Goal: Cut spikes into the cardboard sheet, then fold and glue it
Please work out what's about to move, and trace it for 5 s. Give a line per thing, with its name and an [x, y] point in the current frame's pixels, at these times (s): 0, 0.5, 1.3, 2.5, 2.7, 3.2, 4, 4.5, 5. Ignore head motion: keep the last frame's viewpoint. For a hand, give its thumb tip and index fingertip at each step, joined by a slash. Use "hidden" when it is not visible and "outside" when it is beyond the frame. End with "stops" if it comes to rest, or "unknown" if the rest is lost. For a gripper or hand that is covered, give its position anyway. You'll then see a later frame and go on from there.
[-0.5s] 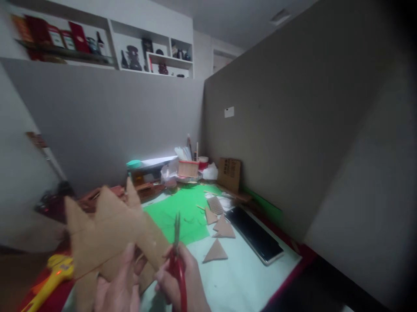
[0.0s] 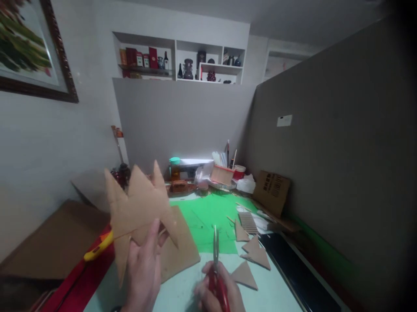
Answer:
spiked cardboard cutout: [141, 217] [176, 219] [167, 222] [191, 270] [189, 277] [186, 276] [198, 286] [204, 286] [206, 282]
red-handled scissors: [226, 260] [247, 263] [218, 268] [235, 238] stops
left hand: [158, 220]/[144, 209] [186, 228]/[178, 222] [170, 239]/[167, 231] [165, 311]/[187, 282] outside/[190, 279] outside/[189, 284] [204, 283]/[206, 264] [204, 282]/[204, 269] [205, 283]/[203, 269]

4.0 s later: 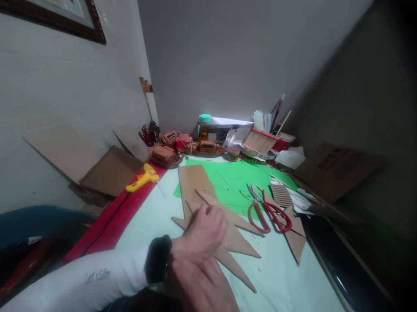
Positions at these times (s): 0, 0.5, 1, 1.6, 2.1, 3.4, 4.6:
spiked cardboard cutout: [218, 234] [224, 235] [227, 233] [224, 242] [220, 229] [217, 252] [214, 260]
left hand: [224, 233]/[228, 220] [224, 233]/[226, 223] [225, 234]/[225, 223] [218, 230]/[222, 224] [214, 199]/[216, 195] [215, 223]/[211, 231] [207, 231]/[209, 228]

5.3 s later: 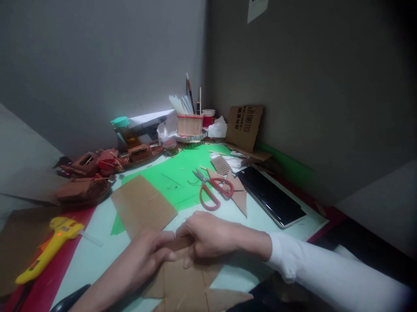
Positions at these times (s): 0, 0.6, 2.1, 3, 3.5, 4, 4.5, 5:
spiked cardboard cutout: [182, 277] [177, 280] [158, 286] [117, 171] [137, 169] [140, 172] [129, 171] [132, 170]
left hand: [177, 249]/[174, 261] [162, 268]/[174, 260] [150, 264]/[151, 254] [92, 132]/[100, 117] [112, 139]/[105, 139] [123, 144]/[122, 147] [93, 136]/[87, 133] [97, 131]/[95, 131]
right hand: [183, 270]/[185, 254] [185, 274]/[186, 254] [191, 263]/[183, 243] [104, 112]/[64, 81] [136, 124]/[119, 126] [145, 134]/[138, 145] [135, 145]/[132, 153] [133, 141]/[135, 146]

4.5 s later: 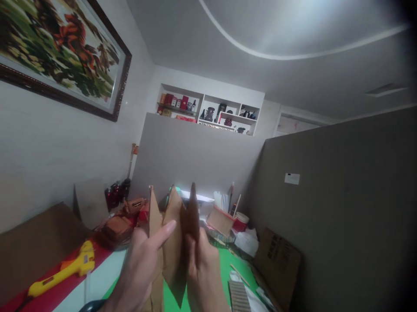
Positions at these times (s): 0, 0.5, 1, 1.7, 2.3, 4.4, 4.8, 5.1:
spiked cardboard cutout: [173, 250] [176, 251] [187, 257] [191, 271] [189, 264] [186, 252] [209, 248] [209, 244]
left hand: [175, 217]/[168, 207] [179, 217]/[173, 208] [193, 235]/[193, 229] [195, 233]/[197, 224] [192, 234]/[197, 233] [200, 250]/[202, 249] [207, 257]/[212, 256] [206, 256]/[211, 260]
right hand: [189, 234]/[180, 234] [189, 232]/[185, 230] [201, 232]/[184, 234] [201, 235]/[191, 222] [193, 232]/[185, 226] [187, 252]/[190, 221] [215, 234]/[209, 216] [212, 239]/[211, 226]

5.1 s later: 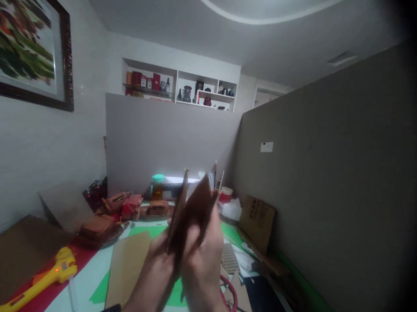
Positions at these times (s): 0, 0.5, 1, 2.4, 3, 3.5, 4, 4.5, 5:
spiked cardboard cutout: [190, 221] [193, 225] [184, 224] [163, 242] [151, 253] [165, 251] [162, 278] [144, 299] [151, 272]
left hand: [188, 233]/[195, 234] [197, 230]/[204, 229] [193, 234]/[195, 228] [161, 212]/[167, 204] [155, 203]/[159, 200] [158, 216]/[162, 212] [162, 231]/[162, 227] [151, 256]/[149, 253] [140, 247]/[136, 232]
right hand: [190, 216]/[189, 204] [195, 205]/[191, 197] [186, 213]/[184, 202] [158, 237]/[159, 215] [171, 222]/[167, 227] [166, 225]/[168, 228] [171, 254]/[168, 258] [164, 270]/[157, 284] [171, 287]/[166, 250]

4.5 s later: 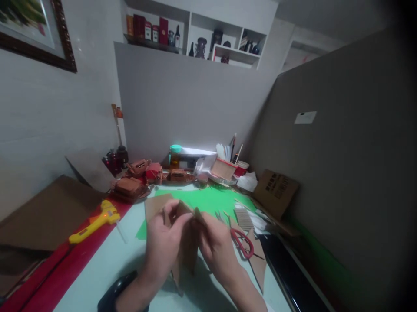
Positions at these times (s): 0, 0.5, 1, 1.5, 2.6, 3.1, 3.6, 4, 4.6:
spiked cardboard cutout: [187, 241] [194, 223] [195, 243] [209, 275] [198, 276] [206, 264] [211, 262] [204, 269] [194, 263]
left hand: [189, 212]/[188, 209] [184, 204]/[175, 192] [186, 205]/[186, 192] [189, 209]/[182, 191] [192, 214]/[194, 215] [195, 225]/[190, 201] [210, 230]/[199, 206] [206, 236]/[200, 216] [197, 221]/[192, 211]
right hand: [200, 223]/[194, 232] [211, 235]/[206, 208] [215, 235]/[221, 205] [221, 226]/[227, 253] [208, 219]/[202, 241] [221, 215]/[219, 238] [225, 219]/[217, 231] [219, 227]/[215, 247] [201, 240]/[196, 239]

